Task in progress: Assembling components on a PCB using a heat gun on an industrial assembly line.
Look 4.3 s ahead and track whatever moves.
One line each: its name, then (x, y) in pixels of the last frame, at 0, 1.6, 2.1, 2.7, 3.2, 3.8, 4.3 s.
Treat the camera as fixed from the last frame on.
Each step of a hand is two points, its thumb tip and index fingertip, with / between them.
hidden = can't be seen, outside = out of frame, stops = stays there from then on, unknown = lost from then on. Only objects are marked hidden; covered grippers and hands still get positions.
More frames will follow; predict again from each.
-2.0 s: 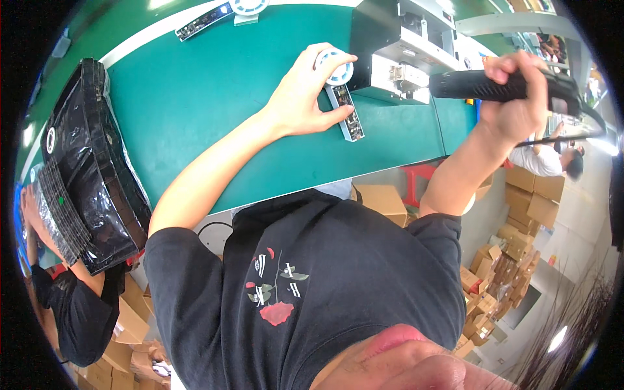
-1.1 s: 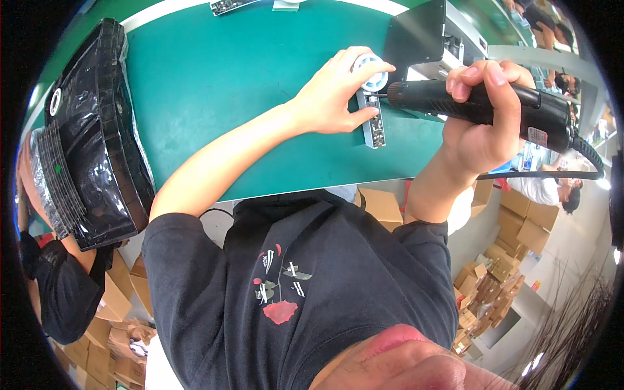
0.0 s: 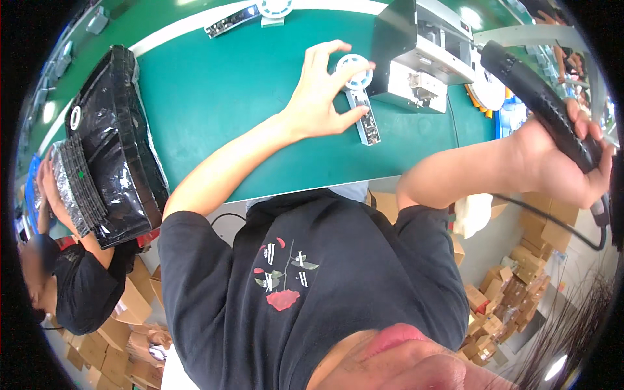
black corded electric screwdriver: (546, 105) (481, 32) (450, 13) (430, 7) (423, 12) (423, 9) (427, 10)
light blue handheld fan with exposed circuit board: (358, 97) outside stops
left hand: (361, 103)/(372, 66) (405, 188)/(406, 187) (381, 198)/(380, 192) (382, 201)/(384, 195) (384, 199)/(382, 193) stops
right hand: (610, 164)/(602, 147) (505, 5)/(500, 5) outside outside outside outside outside

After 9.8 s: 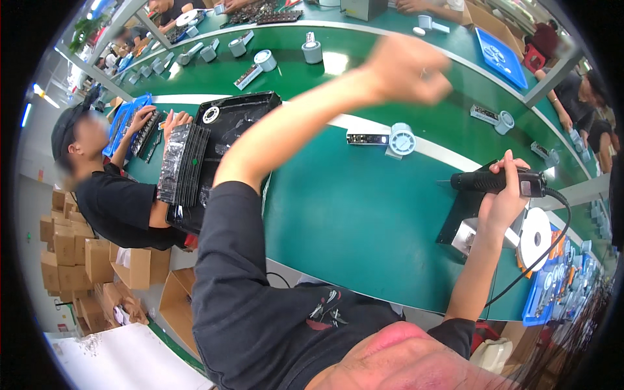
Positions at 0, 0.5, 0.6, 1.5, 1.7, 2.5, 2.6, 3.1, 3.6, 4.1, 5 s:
black corded electric screwdriver: (495, 182) (493, 183) (494, 184) (548, 244) (546, 268) (538, 259) (535, 256) (504, 259) (487, 251) (490, 251) (534, 262)
light blue handheld fan with exposed circuit board: (257, 67) (267, 66) (275, 57) (417, 251) (423, 244) (420, 242) (419, 242) (422, 244) (420, 244) (421, 244) (427, 223)
left hand: (434, 78)/(430, 71) (269, 68)/(271, 51) (271, 61)/(272, 45) (431, 241)/(419, 217) (426, 245)/(434, 207) (414, 256)/(443, 216) (414, 256)/(444, 216) (415, 258)/(448, 219) (416, 256)/(447, 217) (418, 256)/(446, 219) (425, 241)/(443, 197)
right hand: (510, 154)/(513, 161) (501, 157)/(507, 165) (501, 156)/(508, 164) (593, 256)/(585, 243) (588, 279)/(579, 264) (567, 251)/(558, 245) (561, 246)/(553, 241) (522, 258)/(515, 247) (500, 245)/(497, 236) (503, 263)/(504, 247) (553, 262)/(553, 255)

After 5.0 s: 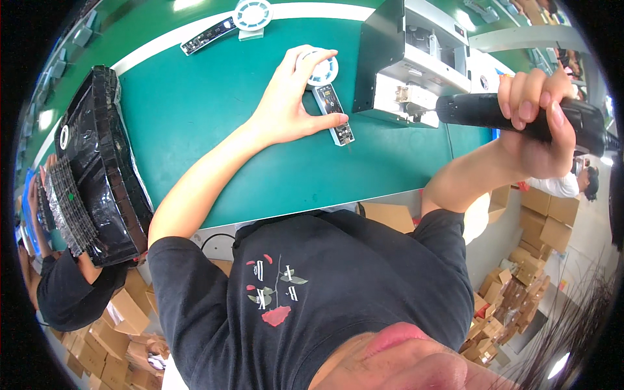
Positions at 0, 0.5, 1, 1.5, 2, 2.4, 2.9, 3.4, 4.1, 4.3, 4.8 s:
black corded electric screwdriver: (519, 113) (465, 122) (429, 117) (423, 138) (517, 126) (509, 111) (514, 109) (463, 105) (445, 108) (447, 113) (512, 105)
light blue handheld fan with exposed circuit board: (327, 94) (313, 80) (315, 80) (314, 80) (311, 81) (313, 80) (313, 79) (306, 79) (309, 80) (307, 79) (330, 101)
left hand: (338, 117)/(338, 54) (333, 99)/(321, 41) (333, 99)/(327, 48) (333, 97)/(326, 48) (329, 99)/(324, 47) (328, 97)/(326, 47) (326, 96)/(325, 47) (323, 94)/(318, 41) (323, 93)/(315, 41) (320, 95)/(312, 41) (335, 123)/(345, 65)
right hand: (553, 115)/(546, 105) (503, 141)/(495, 108) (447, 119)/(445, 95) (418, 175)/(430, 142) (578, 160)/(570, 132) (539, 118)/(532, 100) (548, 111)/(543, 96) (477, 106)/(475, 87) (442, 155)/(454, 122) (441, 159)/(448, 122) (547, 100)/(538, 90)

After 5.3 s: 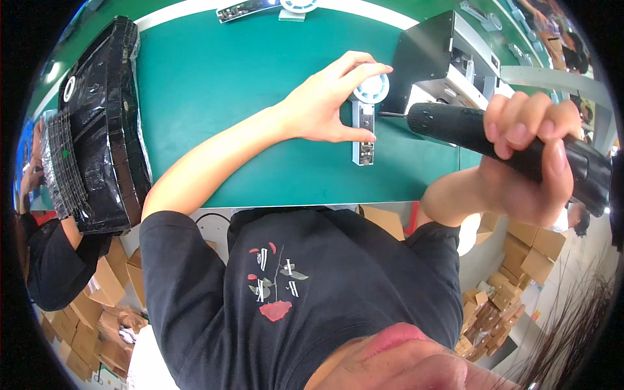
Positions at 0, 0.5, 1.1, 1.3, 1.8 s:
black corded electric screwdriver: (509, 141) (476, 112) (477, 115) (475, 132) (494, 131)
right hand: (550, 162)/(546, 129) (500, 95)/(489, 81) (458, 123)/(464, 97) (464, 165)/(475, 127) (503, 174)/(507, 132)

